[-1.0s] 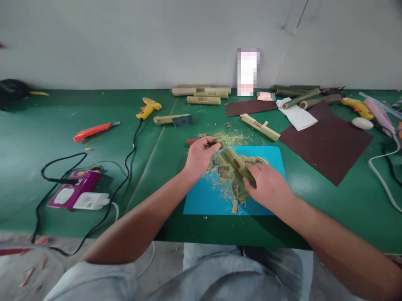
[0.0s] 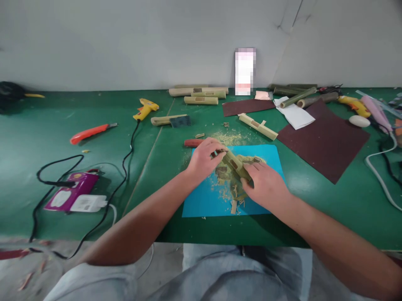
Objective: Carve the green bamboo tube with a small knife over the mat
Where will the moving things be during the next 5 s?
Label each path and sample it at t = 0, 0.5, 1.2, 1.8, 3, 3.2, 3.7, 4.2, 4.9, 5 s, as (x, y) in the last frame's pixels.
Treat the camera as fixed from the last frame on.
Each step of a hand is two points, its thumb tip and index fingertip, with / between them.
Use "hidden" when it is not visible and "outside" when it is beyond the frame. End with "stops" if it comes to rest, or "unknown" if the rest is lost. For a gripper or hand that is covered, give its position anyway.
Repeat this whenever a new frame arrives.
small thin knife blade: (221, 151) (220, 150) (222, 153) (222, 152) (225, 150) (229, 157) (225, 151) (226, 150) (224, 151) (228, 152)

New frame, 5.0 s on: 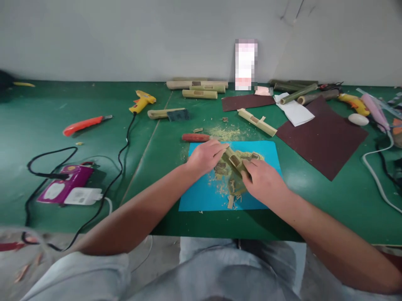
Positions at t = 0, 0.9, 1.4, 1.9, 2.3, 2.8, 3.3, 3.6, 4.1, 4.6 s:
small thin knife blade: (225, 148) (229, 155) (227, 150) (226, 149) (232, 160) (231, 159) (230, 157) (228, 153) (225, 148) (229, 154)
right hand: (244, 171)/(239, 167) (242, 171)/(240, 168) (242, 171)/(239, 168) (242, 171)/(239, 168) (242, 172)/(241, 172) (242, 172)/(243, 176) (243, 171)/(243, 176) (243, 171)/(244, 176) (243, 171)/(244, 175) (243, 171)/(243, 171)

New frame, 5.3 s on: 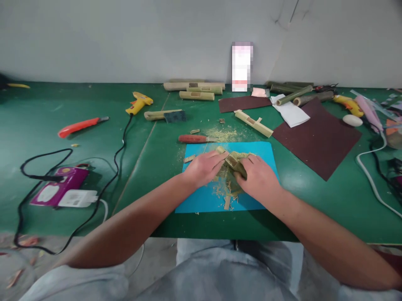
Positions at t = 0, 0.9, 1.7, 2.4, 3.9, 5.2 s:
small thin knife blade: (225, 156) (224, 158) (224, 157) (224, 157) (217, 150) (218, 149)

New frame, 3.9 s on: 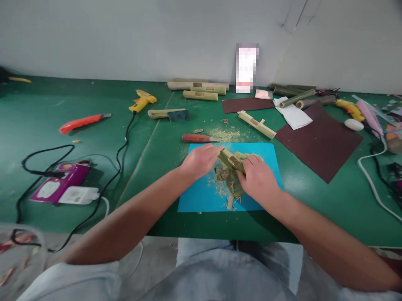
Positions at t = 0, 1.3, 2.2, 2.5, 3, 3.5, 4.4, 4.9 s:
small thin knife blade: (220, 150) (222, 150) (229, 159) (230, 161) (220, 146) (217, 145) (219, 151) (220, 150)
left hand: (221, 158)/(227, 153) (222, 156)/(228, 152) (223, 159)/(230, 153) (227, 164)/(232, 160) (217, 147)/(223, 144) (214, 145)/(220, 141) (220, 151)/(225, 148) (220, 151)/(225, 148)
right hand: (240, 171)/(242, 170) (240, 171)/(241, 171) (241, 171)/(241, 172) (239, 171)/(241, 172) (238, 171)/(242, 164) (239, 170)/(240, 161) (239, 175)/(243, 168) (242, 172)/(242, 166)

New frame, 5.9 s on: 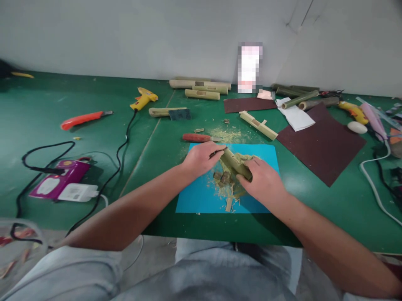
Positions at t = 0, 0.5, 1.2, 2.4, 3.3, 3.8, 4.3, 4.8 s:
small thin knife blade: (221, 150) (225, 155) (230, 160) (231, 160) (237, 168) (224, 151) (235, 167) (229, 157)
left hand: (223, 151)/(227, 148) (225, 156)/(230, 154) (226, 156)/(231, 152) (230, 160)/(232, 158) (231, 167)/(235, 163) (228, 159)/(230, 156) (230, 164)/(234, 161) (227, 159)/(230, 157)

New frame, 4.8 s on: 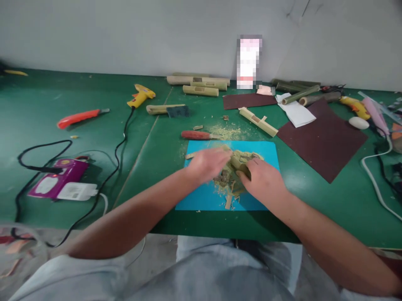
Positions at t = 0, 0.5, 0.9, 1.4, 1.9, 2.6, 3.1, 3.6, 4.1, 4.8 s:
small thin knife blade: (229, 154) (223, 148) (224, 149) (223, 149) (221, 148) (221, 148) (223, 151) (233, 164) (230, 157) (232, 159)
left hand: (227, 156)/(229, 154) (223, 149)/(226, 145) (225, 153)/(229, 150) (224, 150)/(227, 145) (223, 149)/(227, 145) (224, 149)/(227, 146) (226, 152)/(229, 151) (231, 162)/(233, 162) (232, 163)/(234, 161) (231, 161)/(235, 157)

